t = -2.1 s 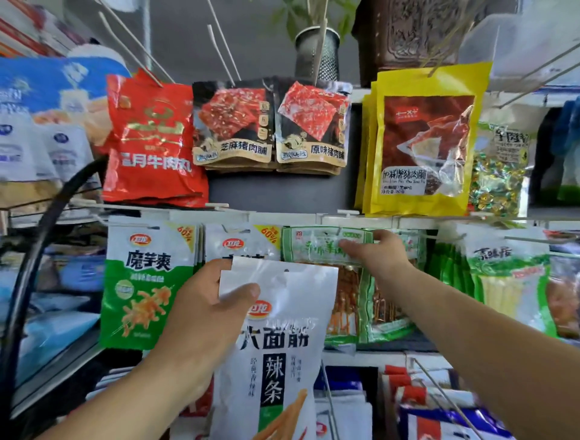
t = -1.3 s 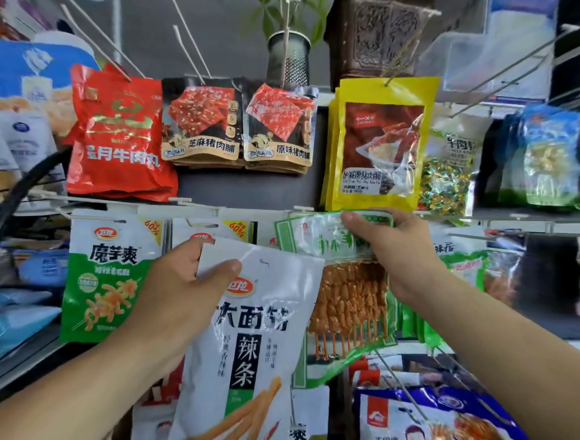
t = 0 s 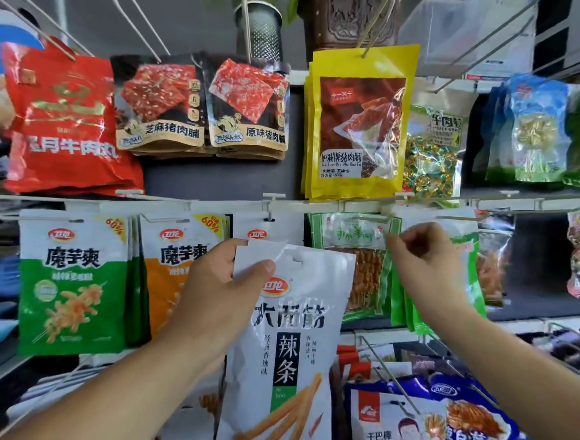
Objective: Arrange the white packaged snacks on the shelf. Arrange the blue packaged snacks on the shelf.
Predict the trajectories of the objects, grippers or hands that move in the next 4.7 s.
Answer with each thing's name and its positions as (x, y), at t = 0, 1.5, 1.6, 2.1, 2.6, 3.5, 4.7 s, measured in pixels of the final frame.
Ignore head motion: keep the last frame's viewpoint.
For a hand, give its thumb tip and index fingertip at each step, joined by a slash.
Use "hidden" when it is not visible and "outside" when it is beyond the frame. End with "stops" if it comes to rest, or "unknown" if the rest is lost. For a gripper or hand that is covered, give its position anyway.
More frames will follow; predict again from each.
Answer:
white spicy gluten strip packet: (286, 349) (225, 324) (242, 305) (276, 298) (278, 282) (268, 279) (268, 279)
white spicy gluten strip packet: hidden (296, 303) (300, 291) (270, 295) (241, 298) hidden hidden
white and brown snack stick packet: (399, 419) (399, 419) (399, 419) (399, 419) (399, 419) (399, 419) outside
left hand: (268, 262)/(272, 250) (216, 228)/(212, 229) (232, 215)/(228, 215) (257, 211)/(261, 212) (240, 261)/(233, 251) (294, 413)/(296, 393) outside/(356, 416)
right hand: (384, 234)/(399, 240) (271, 213)/(285, 223) (282, 213)/(297, 214) (297, 211)/(321, 228) (263, 303)/(267, 261) (304, 393)/(314, 414) (439, 430)/(438, 417)

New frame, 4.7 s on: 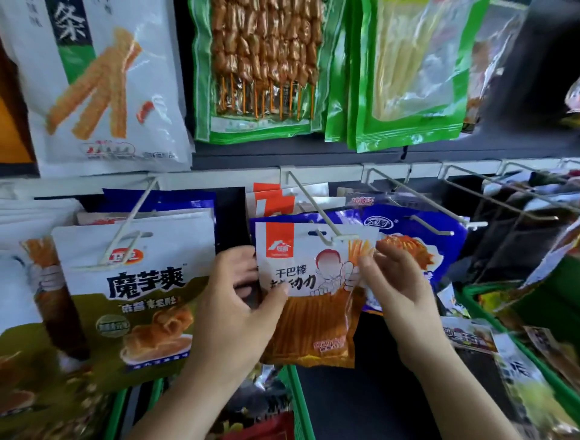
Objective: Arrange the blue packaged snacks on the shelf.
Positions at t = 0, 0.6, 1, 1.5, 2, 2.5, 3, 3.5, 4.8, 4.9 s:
white and brown snack stick packet: (313, 295) (301, 301) (320, 284) (322, 288) (317, 280) (315, 290) (331, 313) (308, 286) (248, 292) (246, 296)
blue spicy cabbage snack packet: (412, 254) (412, 254) (418, 259) (490, 307) outside (233, 422) outside outside (191, 408) (181, 414)
blue spicy cabbage snack packet: (304, 220) (304, 220) (304, 220) (304, 220) (304, 220) (304, 220) (304, 220) (304, 220) (309, 279) (308, 277)
left hand: (288, 286)/(261, 252) (251, 273)/(246, 271) (362, 335)/(361, 275) (357, 323)/(348, 256) (373, 355)/(370, 316) (236, 320)/(245, 325) (216, 322)/(216, 324) (218, 316)/(223, 287) (220, 311)/(221, 306) (218, 314)/(219, 310)
right hand: (365, 260)/(367, 249) (411, 254)/(437, 245) (419, 257)/(424, 247) (461, 273)/(458, 265) (432, 330)/(426, 325) (338, 263)/(365, 240) (358, 265)/(356, 259) (336, 311)/(330, 296) (339, 251)/(358, 245) (339, 253)/(364, 241)

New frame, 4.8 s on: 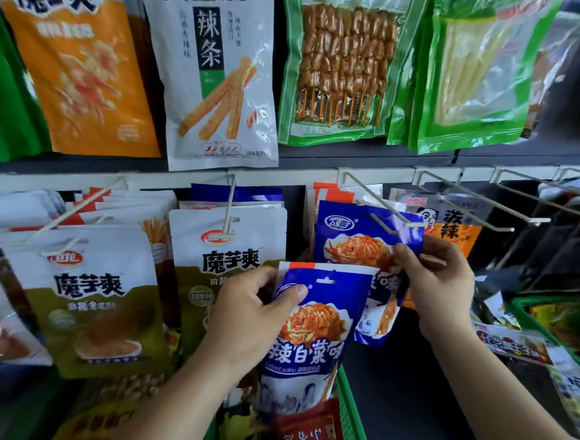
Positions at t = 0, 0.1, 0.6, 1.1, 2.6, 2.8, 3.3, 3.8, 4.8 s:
blue spicy cabbage snack packet: (310, 340) (307, 340) (242, 383) (165, 422) (218, 372) (252, 360) (330, 361) (316, 361) (309, 349)
blue spicy cabbage snack packet: (370, 268) (368, 266) (351, 272) (351, 272) (357, 274) (360, 269) (387, 268) hidden hidden
orange panda snack packet: hidden hidden hidden hidden hidden hidden hidden (365, 249) (391, 280)
left hand: (301, 285)/(301, 282) (300, 287)/(299, 285) (235, 315)/(228, 323) (156, 342)/(150, 343) (212, 300)/(199, 318) (252, 292)/(246, 301) (320, 291)/(315, 288) (302, 293)/(292, 281) (298, 284)/(294, 295)
right hand: (398, 243)/(417, 239) (399, 245)/(421, 236) (299, 275)/(333, 255) (190, 339)/(187, 342) (351, 236)/(404, 230) (373, 241)/(392, 235) (410, 269)/(402, 266) (399, 290)/(371, 299) (400, 247)/(402, 245)

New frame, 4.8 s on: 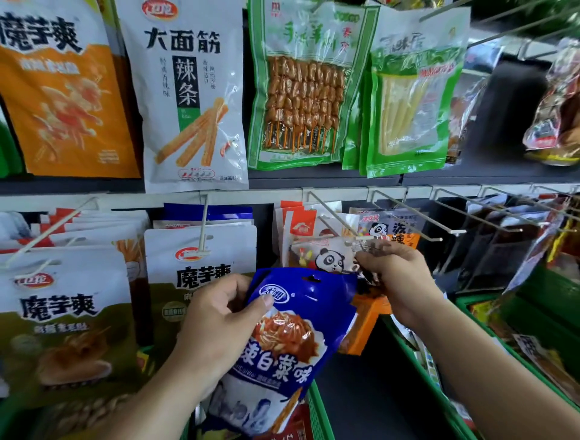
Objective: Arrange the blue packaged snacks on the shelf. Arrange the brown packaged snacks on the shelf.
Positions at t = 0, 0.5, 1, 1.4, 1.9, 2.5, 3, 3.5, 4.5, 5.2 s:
blue spicy cabbage snack packet: (279, 349) (329, 375) (372, 349) (363, 344) (363, 337) (292, 337) (227, 350) (208, 394) outside (66, 429)
orange panda snack packet: (349, 286) (415, 332) (438, 292) (424, 293) (397, 274) (394, 270) stops
left hand: (268, 293)/(265, 303) (316, 312)/(315, 318) (353, 296)/(351, 300) (346, 294)/(343, 299) (346, 290)/(344, 292) (276, 290)/(278, 292) (222, 299)/(224, 301) (198, 335)/(201, 326) outside outside
right hand: (355, 257)/(356, 256) (431, 268)/(424, 272) (442, 233)/(447, 240) (440, 239)/(445, 243) (415, 228)/(427, 236) (342, 254)/(336, 248) (312, 262)/(316, 264) (239, 334)/(243, 338) (13, 338)/(21, 345) (93, 341)/(93, 349)

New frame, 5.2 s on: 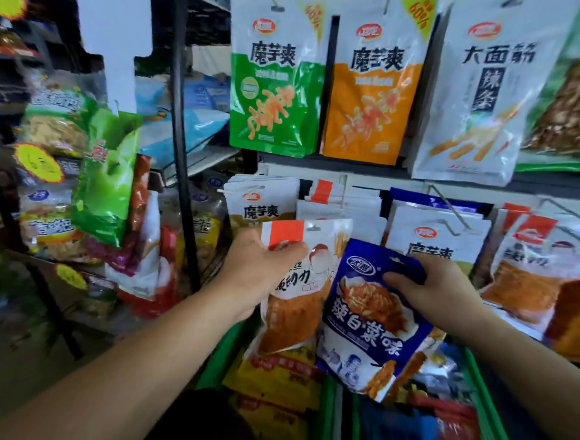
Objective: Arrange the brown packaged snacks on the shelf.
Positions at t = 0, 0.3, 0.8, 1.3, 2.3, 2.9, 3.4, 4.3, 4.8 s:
blue spicy cabbage snack packet: (370, 319) (510, 387) outside outside (553, 378) (392, 307) (391, 318) (390, 303) (367, 304)
white and orange shredded snack packet: (297, 286) (427, 322) outside outside (564, 287) stops
white and olive-brown konjac packets: (433, 247) (433, 247) (433, 247) (433, 247) (433, 247) (433, 247) (433, 247) (436, 264) (426, 265)
left hand: (304, 246)/(301, 247) (455, 276)/(453, 267) outside outside (550, 337)/(548, 332) (384, 265)/(379, 269) (380, 269)/(376, 274) (377, 264)/(380, 268) (358, 264)/(358, 271)
right hand: (385, 272)/(391, 277) (511, 331)/(519, 336) outside outside (572, 336)/outside (455, 237)/(470, 230) (441, 292)/(432, 283) (457, 225)/(483, 212) (448, 241)/(457, 226)

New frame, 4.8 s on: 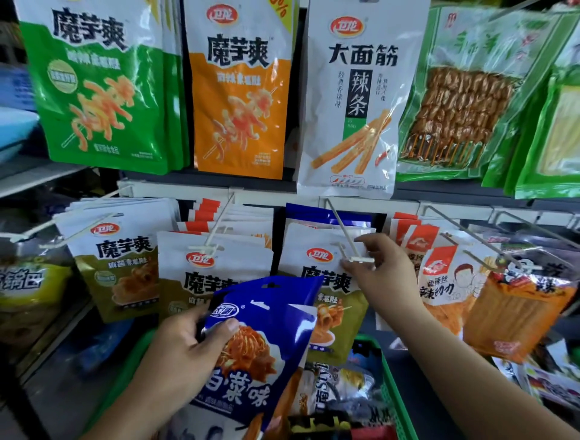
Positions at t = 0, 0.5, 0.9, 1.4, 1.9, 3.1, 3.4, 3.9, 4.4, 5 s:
blue spicy cabbage snack packet: (249, 367) (194, 374) (190, 362) (201, 365) (226, 358) (237, 355) (239, 351) (240, 353) (244, 354) (270, 401)
white and olive-brown konjac packets: (326, 290) (332, 292) (317, 292) (332, 284) (324, 286) (329, 294) (329, 291) (327, 296) (338, 317) (426, 421)
left hand: (236, 313)/(238, 322) (188, 311)/(190, 318) (174, 305)/(178, 311) (191, 306)/(196, 311) (209, 302)/(213, 307) (224, 303)/(225, 305) (224, 299)/(226, 300) (227, 302)/(233, 304) (229, 302)/(233, 305) (265, 324)/(266, 327)
right hand: (342, 262)/(351, 244) (348, 283)/(364, 267) (275, 280)/(331, 245) (316, 287)/(319, 263) (339, 246)/(364, 240) (350, 262)/(365, 244) (351, 252)/(360, 242) (347, 267)/(362, 255) (362, 277)/(367, 283) (465, 324)/(455, 316)

